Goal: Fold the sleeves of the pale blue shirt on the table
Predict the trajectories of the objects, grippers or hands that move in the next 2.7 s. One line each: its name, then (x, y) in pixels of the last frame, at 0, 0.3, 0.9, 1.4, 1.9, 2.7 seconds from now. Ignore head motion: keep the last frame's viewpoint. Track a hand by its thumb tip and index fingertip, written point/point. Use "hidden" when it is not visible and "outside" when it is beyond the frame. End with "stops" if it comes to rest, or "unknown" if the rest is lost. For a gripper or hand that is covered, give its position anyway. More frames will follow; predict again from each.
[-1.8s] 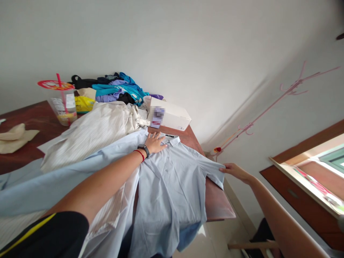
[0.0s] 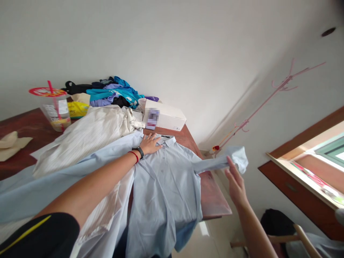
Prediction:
left hand: (163, 145)/(161, 137) (160, 132)/(159, 133) (149, 155)/(152, 151) (146, 155)/(151, 149) (146, 141)/(152, 132) (143, 146)/(145, 139)
right hand: (225, 171)/(225, 160) (180, 187)/(175, 177) (184, 183)/(180, 177) (185, 188)/(178, 183) (167, 177)/(169, 167) (184, 168)/(185, 162)

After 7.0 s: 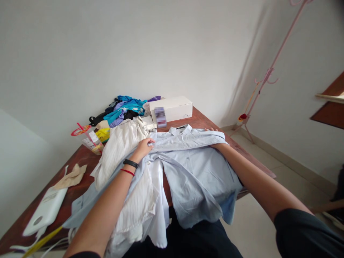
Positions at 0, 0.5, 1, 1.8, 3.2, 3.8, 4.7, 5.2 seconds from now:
left hand: (152, 146)/(155, 143) (151, 147)/(155, 143) (154, 142)/(155, 139) (227, 146)/(228, 148) (245, 173)/(240, 158) (247, 176)/(240, 159) (186, 204)/(191, 196) (189, 194)/(190, 198)

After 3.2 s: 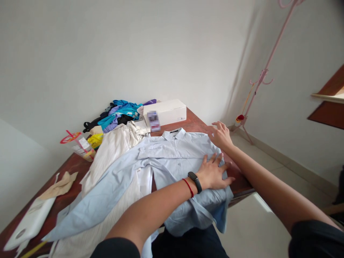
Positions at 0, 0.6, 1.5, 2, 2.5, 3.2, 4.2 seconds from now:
pale blue button-up shirt: (180, 171) (180, 170) (185, 174) (184, 179) (186, 180) (188, 181) (189, 177)
left hand: (236, 179)/(231, 163) (237, 182)/(231, 164) (173, 214)/(178, 206) (176, 203)/(177, 207) (142, 240)/(145, 247) (142, 147)/(141, 146) unknown
right hand: (207, 133)/(206, 128) (200, 142)/(200, 135) (203, 141)/(204, 135) unknown

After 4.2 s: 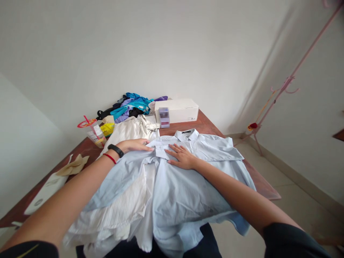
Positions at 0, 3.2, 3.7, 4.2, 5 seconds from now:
pale blue button-up shirt: (195, 178) (190, 187) (193, 184) (192, 180) (192, 178)

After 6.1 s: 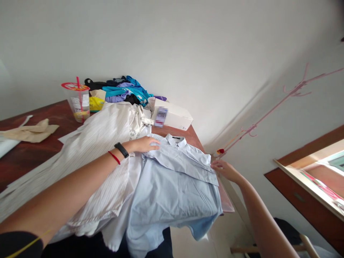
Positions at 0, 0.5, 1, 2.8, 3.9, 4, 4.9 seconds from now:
left hand: (159, 149)/(160, 146) (151, 141)/(154, 138) (149, 137)/(152, 136) (140, 158)/(141, 161) (162, 162)/(162, 150) (161, 163)/(162, 150) (160, 158)/(158, 147)
right hand: (210, 165)/(210, 166) (208, 169)/(214, 171) (212, 155)/(212, 154) (205, 159)/(206, 158) (205, 160)/(206, 158) stops

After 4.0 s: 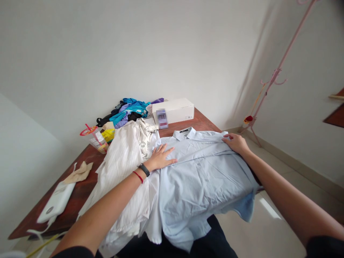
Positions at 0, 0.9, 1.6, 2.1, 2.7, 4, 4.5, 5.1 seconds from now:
right hand: (223, 139)/(224, 137) (226, 138)/(224, 135) (226, 139)/(226, 138) (227, 138)/(230, 139) (234, 136)/(230, 136) (230, 134)/(231, 141) stops

